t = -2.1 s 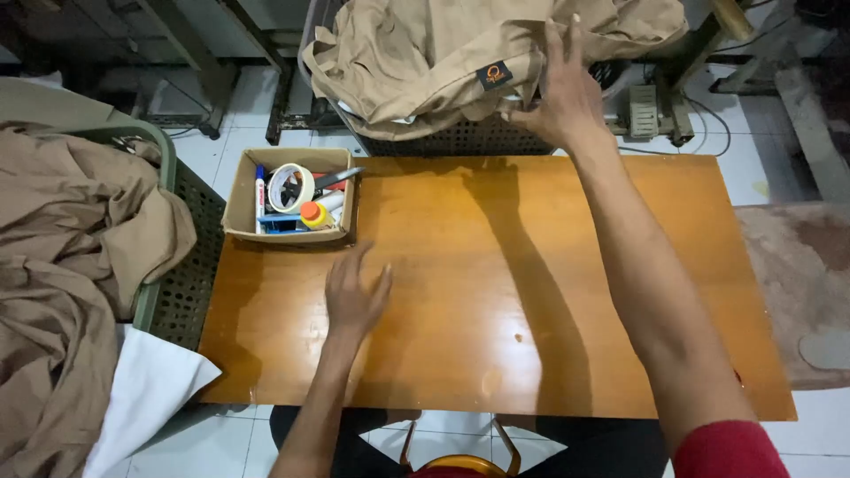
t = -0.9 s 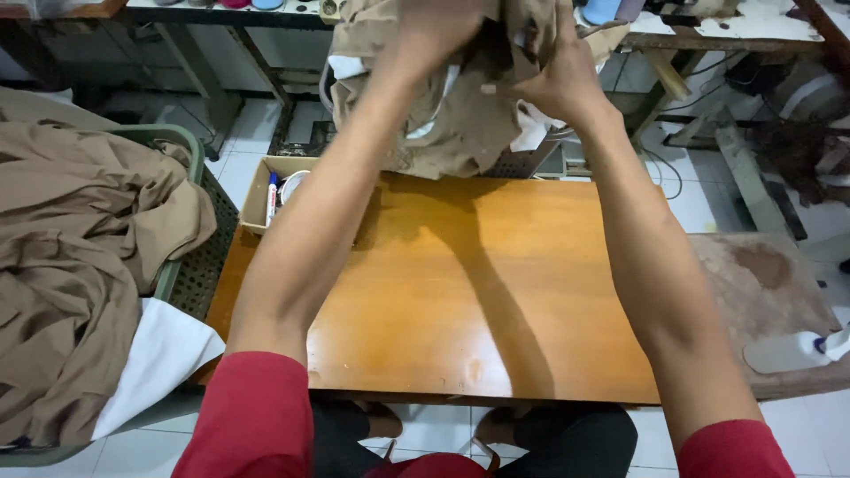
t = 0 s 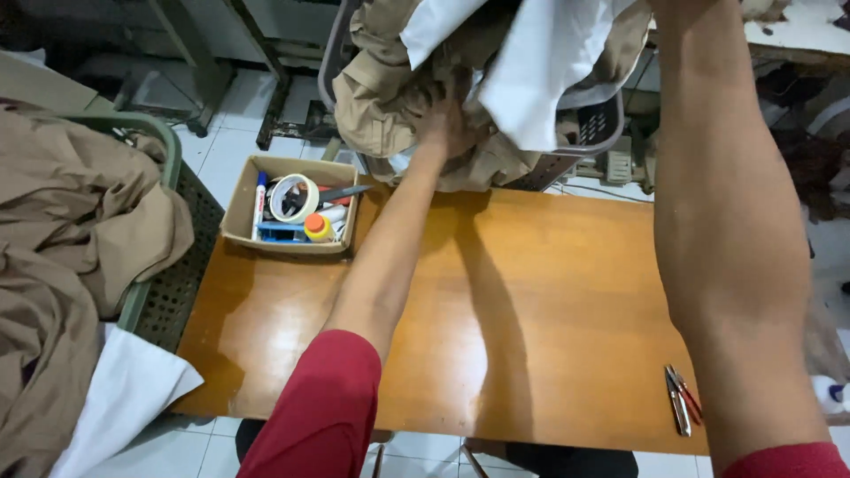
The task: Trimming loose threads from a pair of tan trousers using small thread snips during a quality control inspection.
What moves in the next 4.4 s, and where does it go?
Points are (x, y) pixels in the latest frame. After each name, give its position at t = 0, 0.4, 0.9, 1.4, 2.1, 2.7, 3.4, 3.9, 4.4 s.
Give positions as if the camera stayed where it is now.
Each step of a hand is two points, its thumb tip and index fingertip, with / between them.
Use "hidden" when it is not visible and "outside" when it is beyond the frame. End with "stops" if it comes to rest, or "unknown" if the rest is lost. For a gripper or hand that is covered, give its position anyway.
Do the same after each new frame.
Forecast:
tan trousers: (545, 53) (547, 36) (621, 57) (539, 198) (520, 188) (529, 153) (525, 198) (521, 233) (516, 288)
left hand: (491, 130)/(450, 69) (480, 113)/(443, 73) (446, 88)/(435, 59) (416, 112)/(424, 107) (447, 134)/(440, 151) (414, 43)/(407, 53) (416, 48)/(398, 50) (430, 63)/(403, 58) (479, 231)/(466, 204)
right hand: (575, 190)/(586, 168) (603, 266)/(609, 254) (567, 271)/(572, 270) (561, 338)/(563, 345) (493, 151)/(539, 138) (551, 208)/(538, 212) unknown

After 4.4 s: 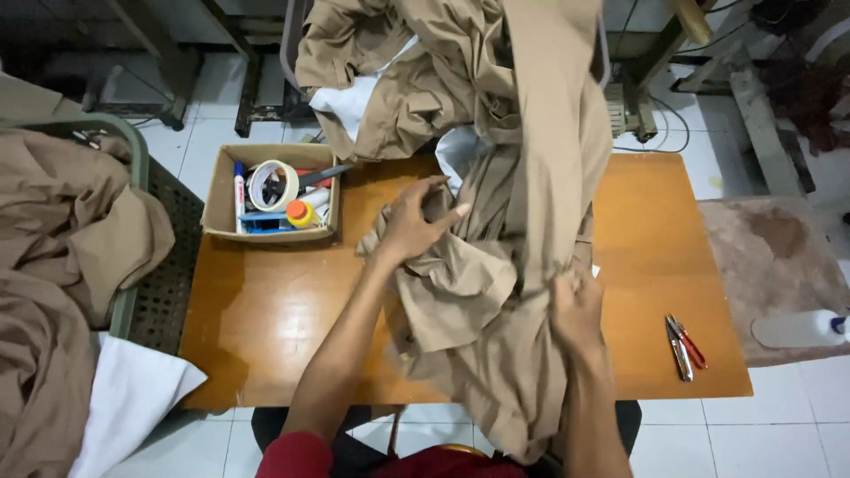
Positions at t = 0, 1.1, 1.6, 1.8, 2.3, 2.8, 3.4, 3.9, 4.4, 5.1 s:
tan trousers: (505, 259) (511, 267) (489, 292) (489, 310) (501, 327) (485, 328) (481, 345) (469, 327) (485, 344) (484, 352)
left hand: (462, 205)/(447, 177) (432, 264)/(400, 228) (430, 298)/(393, 272) (411, 251)/(396, 225) (366, 325)/(347, 309) (358, 341)/(357, 360) (362, 188)/(351, 190) (387, 159)/(369, 168) (462, 269)/(442, 281) (469, 273)/(470, 269)
right hand: (561, 277)/(570, 295) (632, 222)/(624, 232) (563, 264)/(568, 248) (586, 324)/(586, 314) (557, 432)/(558, 452) (524, 303)/(548, 264) (548, 339)/(534, 283) (553, 210)/(553, 206) (523, 250)/(518, 226) (524, 281)/(527, 293)

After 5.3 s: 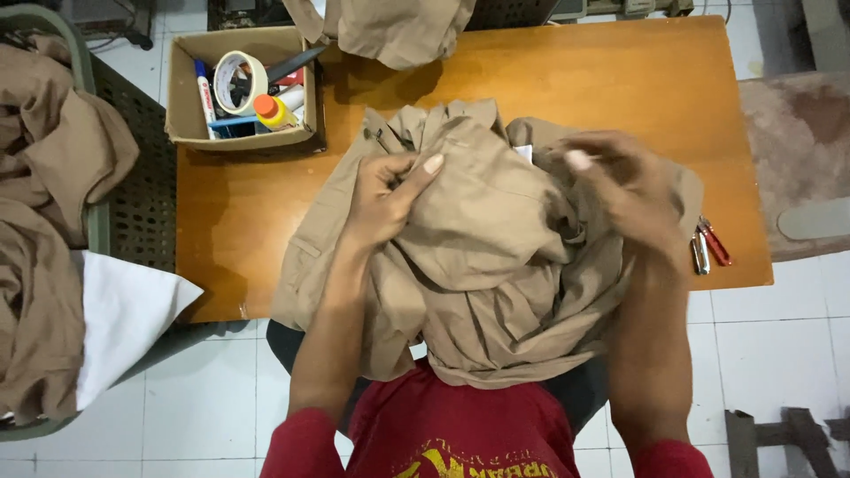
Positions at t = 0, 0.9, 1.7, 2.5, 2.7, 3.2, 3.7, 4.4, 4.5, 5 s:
tan trousers: (478, 246) (491, 244) (502, 242) (489, 245) (488, 243) (483, 239) (477, 240) (474, 248) stops
red thread snips: (715, 242) hidden (772, 224) (562, 174) (579, 174) (567, 221) (550, 268) (525, 219) (519, 214) (527, 197)
left hand: (437, 160)/(407, 194) (383, 170)/(388, 193) (427, 165)/(423, 182) (465, 208)/(463, 218) (465, 207)/(451, 241) (468, 231)/(416, 261) (468, 238)/(488, 245) (460, 244)/(417, 289) (463, 247)/(417, 289) (443, 224)/(433, 259)
right hand: (585, 162)/(575, 145) (696, 235)/(706, 236) (735, 204)/(747, 227) (503, 179)/(507, 179) (508, 185)/(510, 183) (516, 215)/(524, 183) (486, 251)/(491, 234) (485, 208)/(472, 176) (479, 214)/(465, 181) (480, 190)/(477, 190)

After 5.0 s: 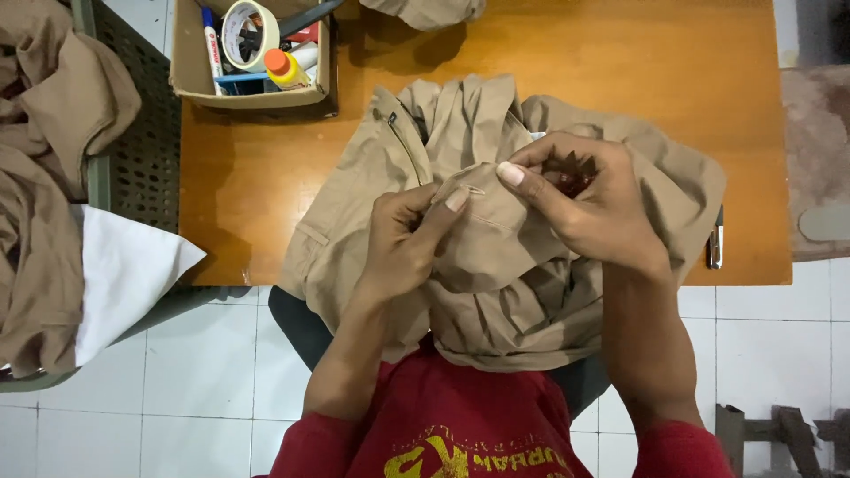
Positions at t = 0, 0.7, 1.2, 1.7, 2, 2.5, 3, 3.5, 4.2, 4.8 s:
tan trousers: (491, 226) (502, 224) (503, 225) (503, 228) (506, 232) (496, 231) (488, 239) stops
red thread snips: (570, 174) (576, 180) (567, 181) (563, 172) (568, 182) (609, 177) (616, 175) (589, 179) (589, 237) (571, 256)
left hand: (463, 199)/(450, 237) (461, 190)/(465, 197) (485, 229)/(484, 232) (484, 225)/(484, 232) (430, 195)/(423, 208) (383, 138)/(386, 145) (416, 153)/(392, 91) (507, 187)/(495, 202) (463, 180)/(448, 199) (457, 224)/(492, 160)
right hand: (507, 165)/(503, 164) (516, 173)/(510, 177) (510, 182)/(505, 184) (506, 170)/(503, 179) (528, 213)/(531, 202) (567, 193)/(561, 190) (557, 191)/(546, 184) (531, 197)/(532, 169) (539, 210)/(545, 197) (513, 236)/(528, 217)

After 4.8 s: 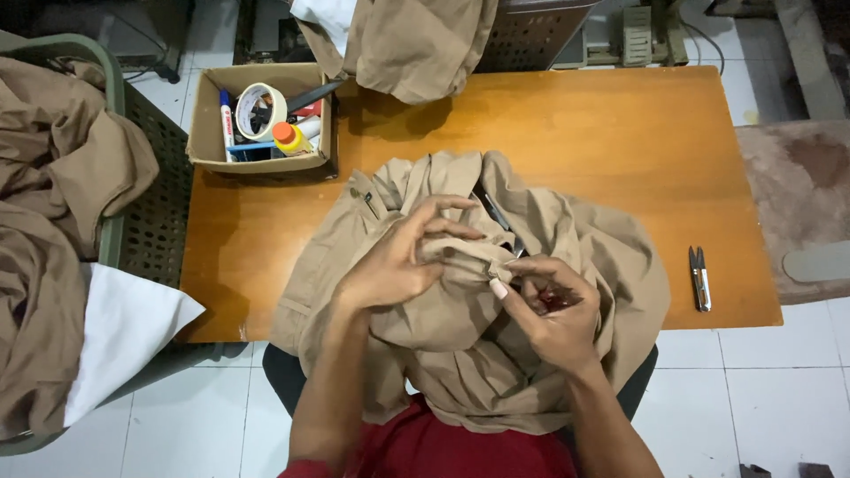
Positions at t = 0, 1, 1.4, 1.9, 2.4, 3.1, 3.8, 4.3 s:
red thread snips: (555, 299) (562, 295) (562, 289) (554, 288) (556, 301) (538, 314) (554, 297) (535, 321)
left hand: (446, 272)/(475, 212) (487, 285)/(493, 261) (491, 275)/(494, 267) (492, 268)/(496, 262) (495, 272)/(494, 270) (470, 276)/(484, 258) (458, 276)/(468, 271) (435, 228)/(442, 231)
right hand: (500, 282)/(512, 264) (512, 274)/(512, 263) (514, 271)/(511, 262) (509, 265)/(502, 260) (507, 270)/(502, 261) (487, 299)/(492, 292) (514, 295)/(507, 252) (501, 329)/(516, 293)

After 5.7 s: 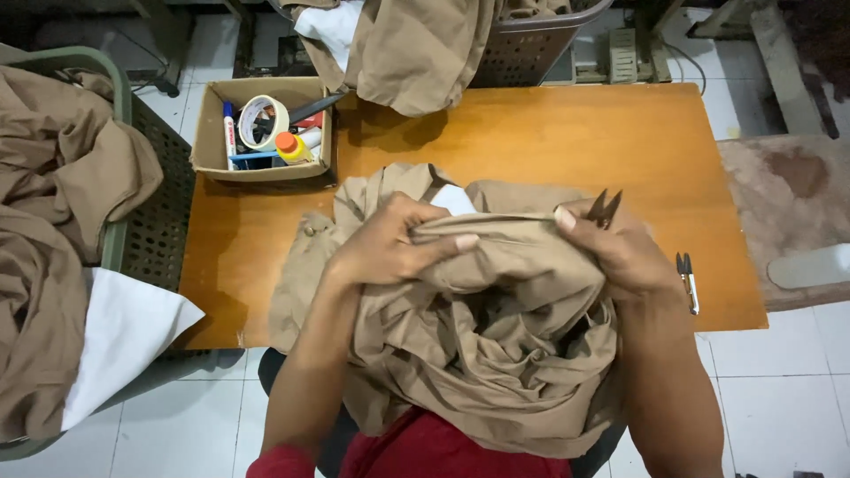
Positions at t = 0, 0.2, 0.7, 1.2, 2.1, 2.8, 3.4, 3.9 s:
red thread snips: (600, 216) (558, 264) (577, 271) (651, 255) (573, 289) (537, 384) (519, 253) (550, 282)
left hand: (468, 249)/(452, 259) (428, 222)/(411, 242) (351, 217)/(342, 226) (380, 250)/(393, 246) (466, 245)/(471, 259) (451, 252)/(456, 253) (437, 284)/(458, 282) (438, 251)/(451, 251)
right hand: (566, 223)/(558, 244) (525, 298)/(530, 294) (534, 288)/(527, 281) (576, 257)/(576, 253) (503, 270)/(514, 239) (473, 375)/(478, 387) (497, 283)/(470, 263) (500, 266)/(500, 254)

